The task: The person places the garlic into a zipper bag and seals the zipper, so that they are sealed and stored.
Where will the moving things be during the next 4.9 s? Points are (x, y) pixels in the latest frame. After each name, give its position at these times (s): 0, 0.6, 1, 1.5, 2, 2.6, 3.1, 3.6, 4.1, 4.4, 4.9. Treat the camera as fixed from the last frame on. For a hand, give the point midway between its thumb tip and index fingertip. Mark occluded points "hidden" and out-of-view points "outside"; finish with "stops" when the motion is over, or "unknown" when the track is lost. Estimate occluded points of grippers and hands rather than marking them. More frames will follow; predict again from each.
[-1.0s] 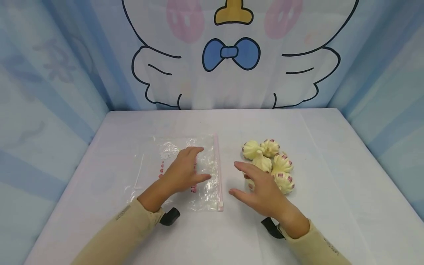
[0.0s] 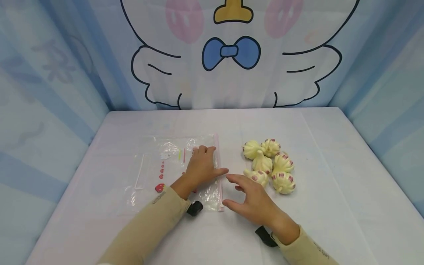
clear zipper bag with pink seal: (175, 174) (176, 173) (173, 174) (170, 175) (175, 175) (178, 175) (185, 172) (188, 171) (188, 168) (189, 167) (190, 162)
left hand: (222, 159) (217, 157) (210, 158) (209, 158) (212, 162) (211, 163) (206, 159) (197, 156) (191, 162) (187, 157) (185, 158)
right hand: (226, 188) (226, 188) (227, 184) (222, 180) (216, 173) (216, 171) (216, 171) (222, 171) (222, 171) (220, 170) (222, 166)

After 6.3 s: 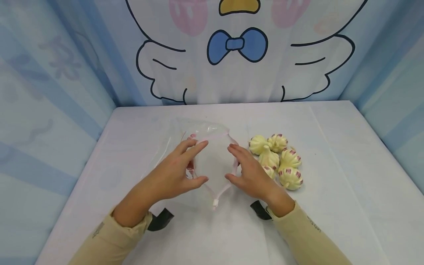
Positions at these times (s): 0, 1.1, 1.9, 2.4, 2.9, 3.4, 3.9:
clear zipper bag with pink seal: (195, 162) (188, 163) stops
garlic bulb: (268, 172) (268, 172) (262, 174) (261, 178) (258, 182) (256, 184) (255, 176)
left hand: (208, 161) (208, 157) (210, 151) stops
right hand: (228, 161) (242, 160) (263, 171) (264, 175) (260, 181) (256, 182) (256, 176)

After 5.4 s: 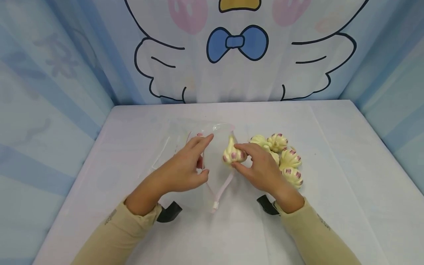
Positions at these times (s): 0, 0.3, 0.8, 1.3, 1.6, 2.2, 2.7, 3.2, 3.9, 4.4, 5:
garlic bulb: (233, 154) (231, 153) (226, 159) hidden hidden hidden hidden hidden hidden hidden hidden
garlic bulb: (274, 158) (274, 158) (274, 158) (274, 158) (274, 158) (274, 158) (274, 158) (274, 158) (265, 162) (260, 160) (247, 152)
right hand: (235, 155) (232, 154) (228, 158) (230, 159) (230, 159) (235, 158) (260, 149) (263, 149) (265, 154) stops

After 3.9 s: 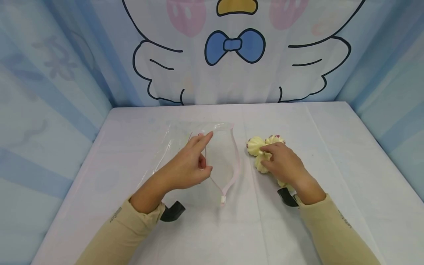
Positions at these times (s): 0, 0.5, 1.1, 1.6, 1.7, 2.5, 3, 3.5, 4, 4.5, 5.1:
garlic bulb: (263, 163) (258, 161) (245, 153) (228, 161) (227, 161) (222, 161) (211, 160) (212, 162) (211, 162) (209, 162) (208, 161)
right hand: (263, 155) (262, 155) (263, 157) (247, 162) (246, 162) (242, 162) (241, 162) (248, 159) (266, 148) stops

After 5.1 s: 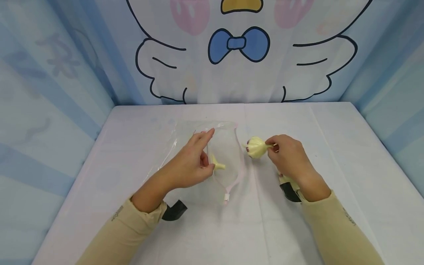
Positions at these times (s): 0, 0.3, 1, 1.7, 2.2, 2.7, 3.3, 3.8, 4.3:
garlic bulb: (256, 147) (260, 147) (250, 158) (234, 163) (228, 166) (223, 170) (221, 172) (221, 173) hidden
left hand: (215, 148) (215, 147) (214, 147) (214, 147) (215, 148) (218, 151) (220, 152) (222, 154) (224, 155)
right hand: (270, 147) (275, 150) (270, 160) (252, 167) (246, 169) (237, 172) (232, 173) (227, 173) (223, 171)

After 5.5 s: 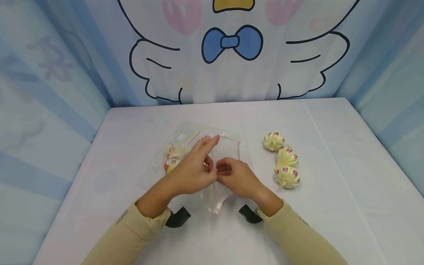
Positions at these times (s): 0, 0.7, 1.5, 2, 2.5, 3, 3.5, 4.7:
garlic bulb: (287, 177) (287, 177) (287, 177) (286, 178) (281, 177) (272, 176) (265, 177) (262, 173)
right hand: (216, 170) (237, 167) (277, 162) (293, 164) (290, 168) (281, 173) (274, 177) (275, 173)

